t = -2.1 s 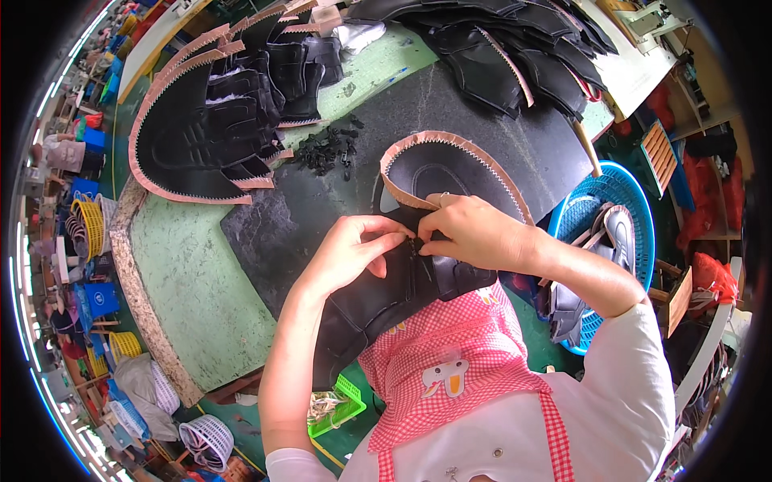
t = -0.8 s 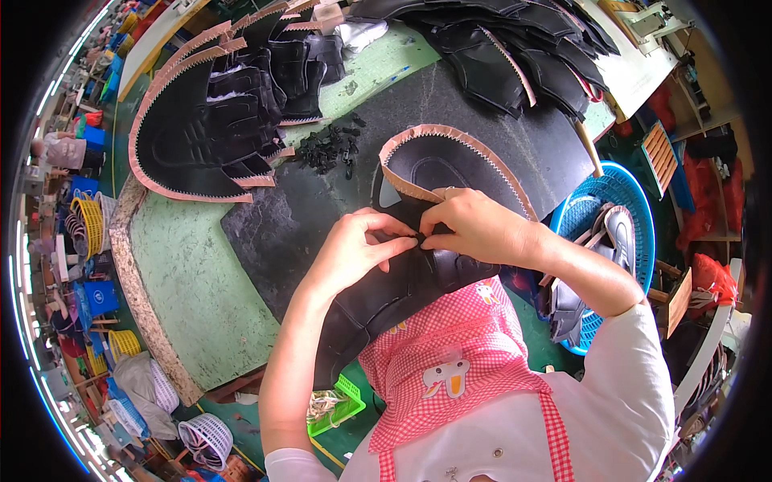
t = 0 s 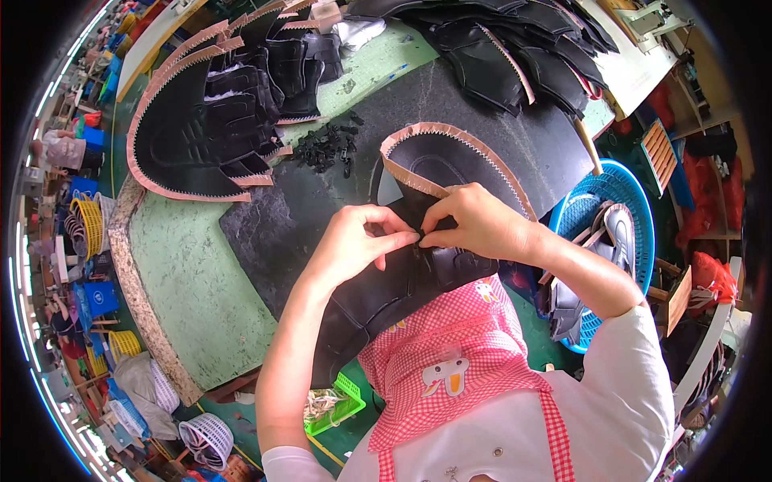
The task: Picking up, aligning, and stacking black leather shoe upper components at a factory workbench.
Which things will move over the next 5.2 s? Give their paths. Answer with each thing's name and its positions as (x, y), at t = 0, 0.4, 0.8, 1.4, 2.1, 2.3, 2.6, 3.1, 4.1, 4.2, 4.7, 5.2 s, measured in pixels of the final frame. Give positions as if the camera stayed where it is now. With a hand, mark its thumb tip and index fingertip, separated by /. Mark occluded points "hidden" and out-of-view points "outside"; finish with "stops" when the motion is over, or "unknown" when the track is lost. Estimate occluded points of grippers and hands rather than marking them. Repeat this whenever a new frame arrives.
black shoe upper with tan trim: (428, 234) (426, 232) (425, 230) (422, 234) (431, 242) (431, 239) (430, 245) (434, 232) (432, 216) (434, 224) (425, 238) (411, 242)
left hand: (412, 239)/(408, 236) (407, 217)/(404, 219) (412, 213)/(408, 217) (409, 219)/(404, 216) (393, 215)/(389, 210) (391, 213)/(387, 207) (391, 214)/(387, 209) (395, 219)/(388, 217) (415, 187)/(409, 183) (413, 197)/(407, 193) (414, 208)/(409, 204) (398, 209)/(396, 207)
right hand: (429, 242)/(428, 233) (434, 241)/(420, 218) (432, 243)/(430, 231) (426, 236)/(426, 221) (513, 241)/(517, 273) (493, 259)/(488, 287) (466, 303)/(466, 285) (447, 293)/(436, 268) (438, 202)/(437, 197) (433, 208)/(425, 191) (435, 231)/(436, 217) (421, 256)/(414, 235)

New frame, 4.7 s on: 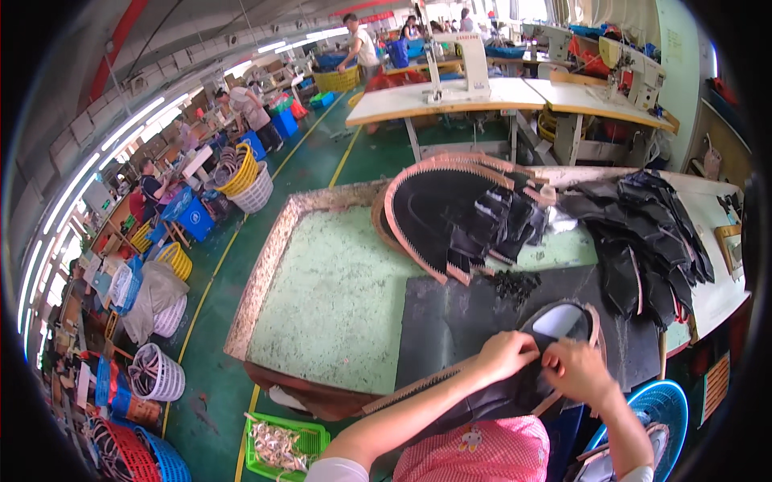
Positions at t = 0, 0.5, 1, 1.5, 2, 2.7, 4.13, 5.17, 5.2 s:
black shoe upper with tan trim: (531, 376) (520, 374) (514, 374) (510, 372) (520, 374) (520, 369) (519, 371) (529, 390) (525, 389)
left hand: (535, 354)/(531, 351) (525, 349)/(522, 349) (526, 350)/(523, 355) (520, 347)/(520, 354) (524, 352)/(521, 357) (525, 360)/(524, 365) (529, 360)/(525, 366) (523, 367)/(520, 366) (519, 364)/(517, 363)
right hand: (543, 371)/(549, 362) (524, 385)/(530, 367) (523, 375)/(528, 368) (523, 368)/(528, 363) (528, 366)/(531, 360) (526, 377)/(532, 369) (527, 376)/(533, 368) (526, 428)/(528, 423) (534, 428)/(535, 427)

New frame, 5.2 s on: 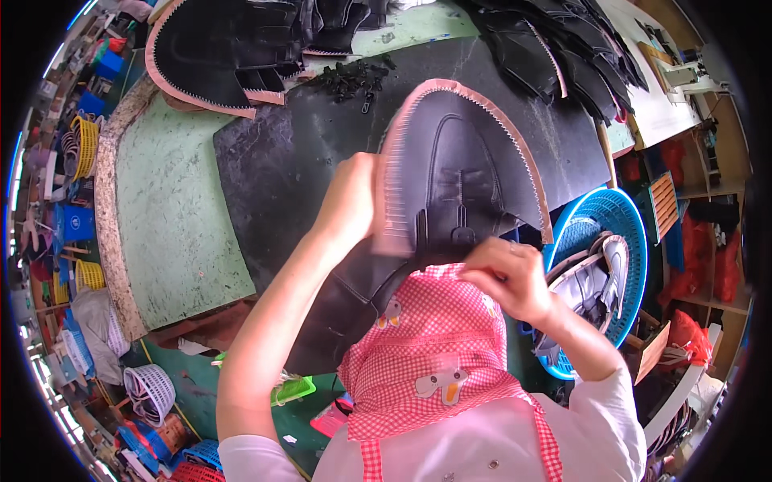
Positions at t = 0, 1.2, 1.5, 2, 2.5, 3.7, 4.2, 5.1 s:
black shoe upper with tan trim: (432, 219) (582, 296) (600, 268) stops
large stack of black leather panels: (545, 48) (545, 48) (545, 48) (523, 44) (530, 51) (214, 142) (161, 239) (168, 169)
left hand: (409, 186)/(406, 184) (524, 198)/(532, 186) (457, 48)/(444, 45) outside/(487, 20) outside/(513, 17) (145, 222)/(182, 133) (163, 290)/(167, 265) (371, 98)/(387, 96)
right hand: (465, 278)/(468, 274) (602, 307)/(589, 320) (627, 172)/(623, 176) (554, 6)/outside (577, 21)/(579, 32) (165, 67)/outside (147, 255)/(129, 241) (612, 78)/(630, 63)

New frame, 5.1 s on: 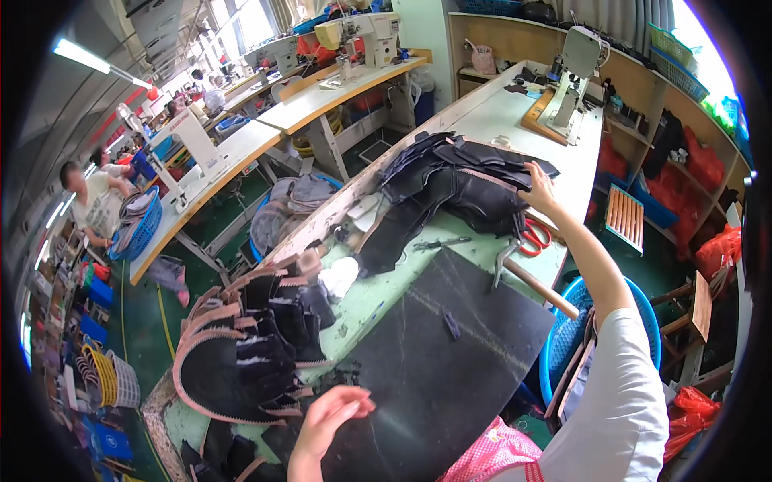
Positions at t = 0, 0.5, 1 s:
thin bunch of black leather panels: (504, 159) (483, 130) (438, 178)
left hand: (356, 405)/(364, 392) (401, 243)/(390, 202) (385, 211)/(395, 180)
right hand: (517, 194)/(523, 163) (521, 150)/(517, 140) (470, 184)/(468, 176)

